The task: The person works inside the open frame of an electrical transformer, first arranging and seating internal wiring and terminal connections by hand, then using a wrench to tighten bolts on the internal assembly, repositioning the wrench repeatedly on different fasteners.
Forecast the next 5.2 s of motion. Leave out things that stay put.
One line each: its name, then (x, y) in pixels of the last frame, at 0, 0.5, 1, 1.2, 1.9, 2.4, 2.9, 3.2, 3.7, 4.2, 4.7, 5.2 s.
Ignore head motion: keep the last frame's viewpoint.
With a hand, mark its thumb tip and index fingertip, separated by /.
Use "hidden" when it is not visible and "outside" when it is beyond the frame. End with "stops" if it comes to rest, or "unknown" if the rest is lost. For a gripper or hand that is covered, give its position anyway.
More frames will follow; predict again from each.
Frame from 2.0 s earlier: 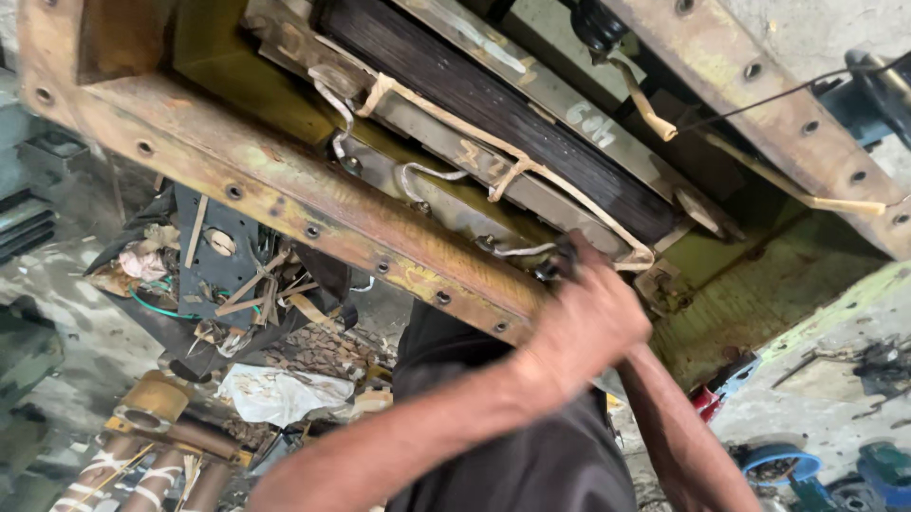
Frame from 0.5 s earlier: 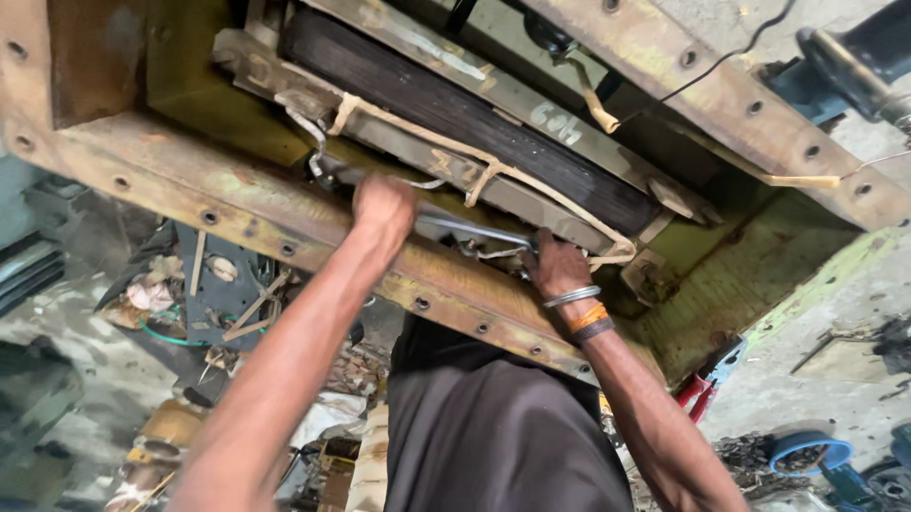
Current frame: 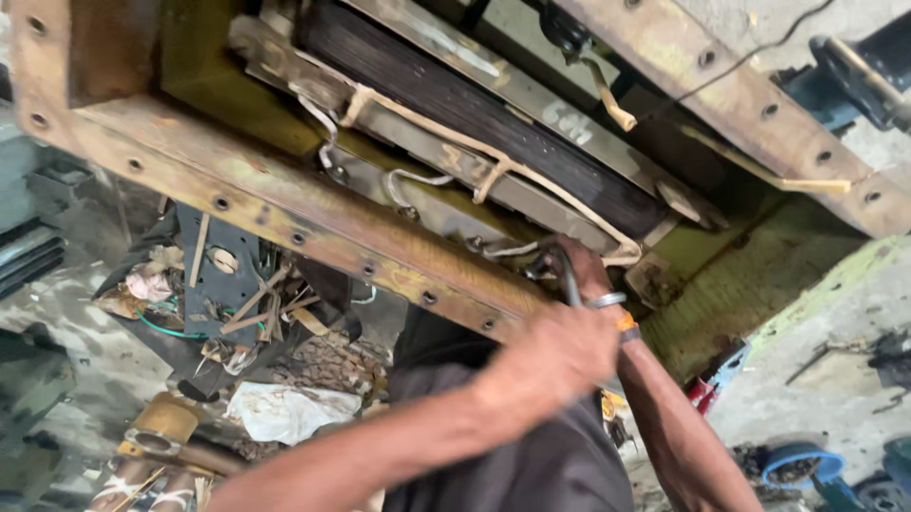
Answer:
steel L-shaped socket wrench: (572, 292) (536, 249) (540, 239) (578, 292) (528, 207) (524, 250) (559, 279) (581, 298) (599, 284) (586, 298) (464, 220) (565, 296)
left hand: (584, 337)/(585, 330) (501, 280)/(505, 275) (500, 230)/(500, 224) (618, 368)/(616, 354) (487, 199)/(492, 187) (486, 271)/(480, 266) (539, 287)/(547, 275) (616, 350)/(609, 341) (660, 332)/(652, 309) (635, 349)/(626, 321) (413, 208)/(411, 206) (588, 343)/(590, 335)
right hand: (553, 257)/(553, 235) (552, 256)/(555, 239) (555, 248)/(563, 228) (546, 254)/(558, 240) (553, 237)/(571, 228) (538, 252)/(548, 227) (549, 260)/(563, 229) (541, 259)/(547, 246) (547, 259)/(551, 250) (554, 265)/(560, 253) (534, 257)/(551, 240) (542, 264)/(553, 244)

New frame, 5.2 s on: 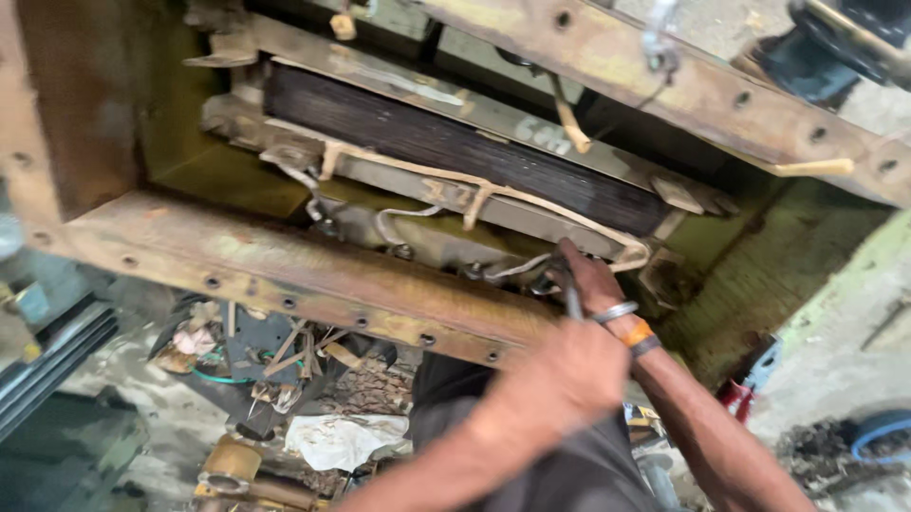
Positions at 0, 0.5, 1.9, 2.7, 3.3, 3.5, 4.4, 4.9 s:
steel L-shaped socket wrench: (574, 307) (455, 236) (591, 311) (553, 272) (479, 233) (504, 257) (562, 296) (495, 254)
left hand: (596, 362)/(596, 353) (415, 225)/(433, 209) (631, 375)/(631, 368) (531, 322)/(537, 309) (428, 224)/(429, 217) (465, 270)/(466, 259) (568, 358)/(570, 348) (446, 262)/(445, 250)
right hand: (551, 273)/(559, 250) (536, 267)/(548, 246) (553, 277)/(556, 256) (558, 247)/(552, 267) (537, 270)/(549, 248) (541, 272)/(553, 249) (550, 283)/(550, 249) (551, 272)/(558, 246)

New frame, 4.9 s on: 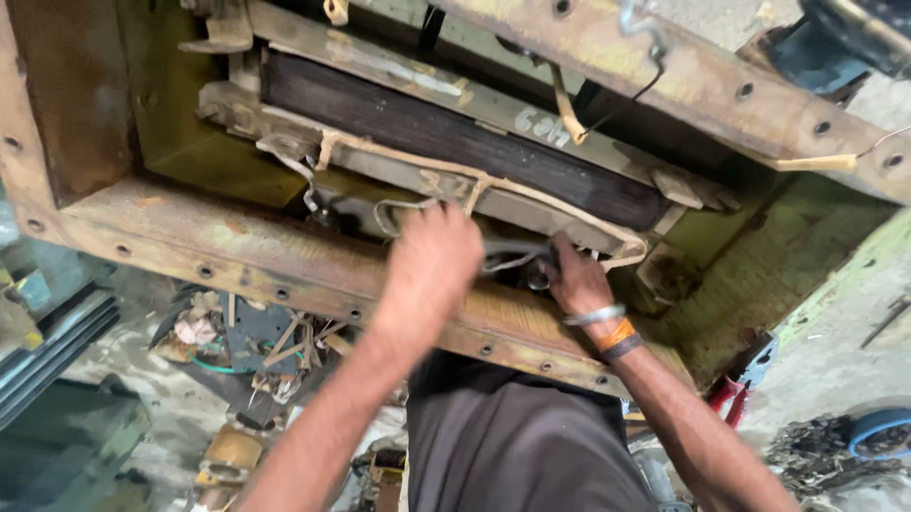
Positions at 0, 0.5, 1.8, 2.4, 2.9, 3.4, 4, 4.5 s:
steel L-shaped socket wrench: (492, 247) (531, 278) (471, 246) (570, 292) (461, 220) (581, 289) (493, 222) (497, 252)
left hand: (443, 255)/(442, 242) (509, 316)/(509, 320) (429, 253)/(424, 256) (594, 347)/(596, 342) (411, 202)/(413, 198) (621, 338)/(619, 336) (445, 227)/(449, 211) (453, 257)/(450, 257)
right hand: (549, 265)/(557, 240) (550, 264)/(546, 244) (545, 264)/(550, 246) (553, 264)/(551, 242) (537, 249)/(547, 235) (554, 261)/(555, 243) (554, 248)/(562, 219) (543, 258)/(545, 233)

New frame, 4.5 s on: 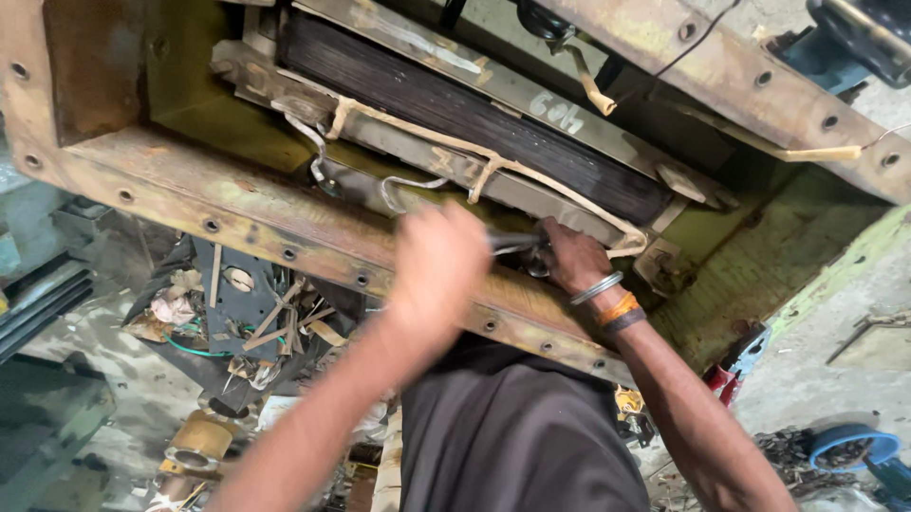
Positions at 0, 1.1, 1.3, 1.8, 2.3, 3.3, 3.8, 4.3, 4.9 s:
steel L-shaped socket wrench: (498, 239) (495, 190) (542, 243) (478, 203) (584, 276) (523, 223) (467, 215) (564, 246) (493, 182)
left hand: (458, 237)/(456, 237) (451, 176)/(454, 167) (511, 272)/(511, 260) (428, 180)/(432, 171) (615, 323)/(612, 312) (466, 229)/(482, 207) (430, 209)/(432, 215) (581, 285)/(581, 280) (433, 167)/(436, 160)
right hand: (541, 250)/(545, 226) (552, 232)/(567, 207) (563, 255)/(559, 219) (539, 240)/(555, 214) (563, 242)/(559, 215) (555, 239)/(559, 211) (534, 238)/(540, 215) (545, 245)/(550, 217) (558, 221)/(565, 200)

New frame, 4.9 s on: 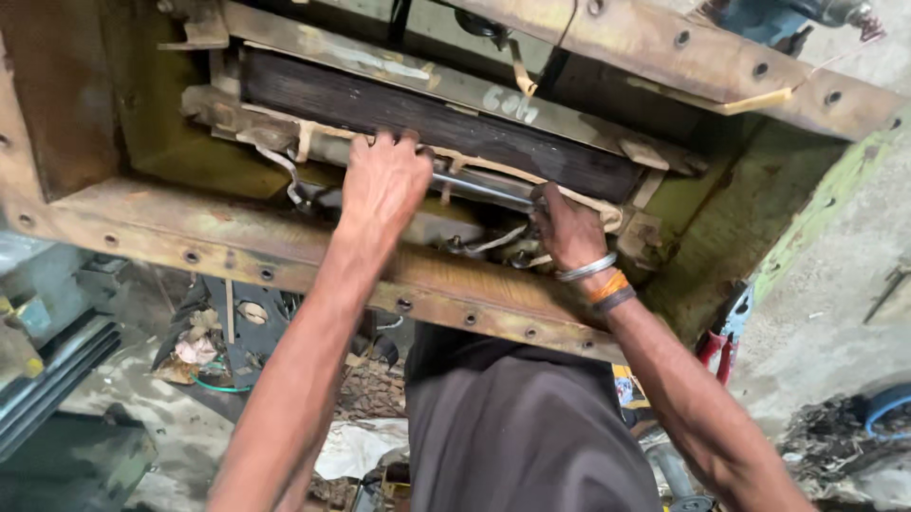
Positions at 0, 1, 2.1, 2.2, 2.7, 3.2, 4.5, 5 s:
steel L-shaped socket wrench: (463, 183) (505, 219) (539, 246) (546, 245) (439, 205) hidden (439, 212) (462, 226)
left hand: (403, 177)/(405, 171) (458, 223)/(461, 214) (552, 275)/(555, 273) (558, 266)/(556, 272) (396, 185)/(397, 182) (540, 272)/(544, 269) (423, 209)/(398, 204) (503, 243)/(498, 239)
right hand: (532, 212)/(536, 190) (540, 233)/(528, 202) (540, 245)/(537, 225) (534, 247)/(530, 217) (528, 234)/(521, 208) (531, 243)/(530, 221) (528, 233)/(518, 188) (539, 245)/(538, 204)

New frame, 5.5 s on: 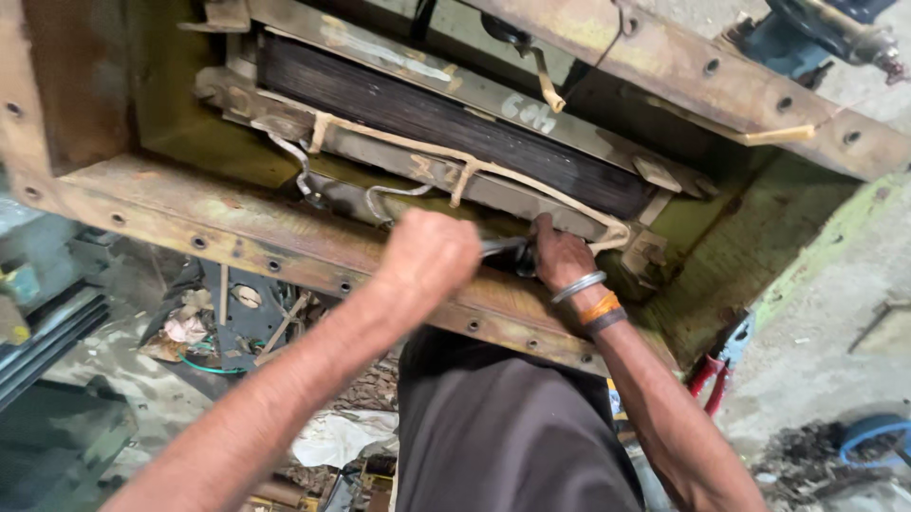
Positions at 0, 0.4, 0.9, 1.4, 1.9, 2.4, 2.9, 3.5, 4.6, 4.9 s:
steel L-shaped socket wrench: (491, 246) (464, 194) (528, 248) (453, 219) (535, 235) (537, 256) (534, 253) (485, 236) (479, 210) (503, 220)
left hand: (459, 244)/(448, 253) (435, 160)/(414, 157) (531, 287)/(529, 296) (426, 186)/(408, 206) (513, 264)/(515, 268) (543, 303)/(540, 308) (543, 299)/(540, 307) (477, 182)/(452, 130) (434, 205)/(435, 198) (559, 265)/(554, 258)
right hand: (541, 247)/(540, 222) (533, 227)/(544, 210) (537, 246)/(538, 228) (527, 237)/(537, 217) (542, 241)/(535, 215) (538, 242)/(524, 215) (532, 246)/(530, 216) (531, 250)/(541, 228) (530, 244)/(529, 224) (542, 258)/(546, 245)

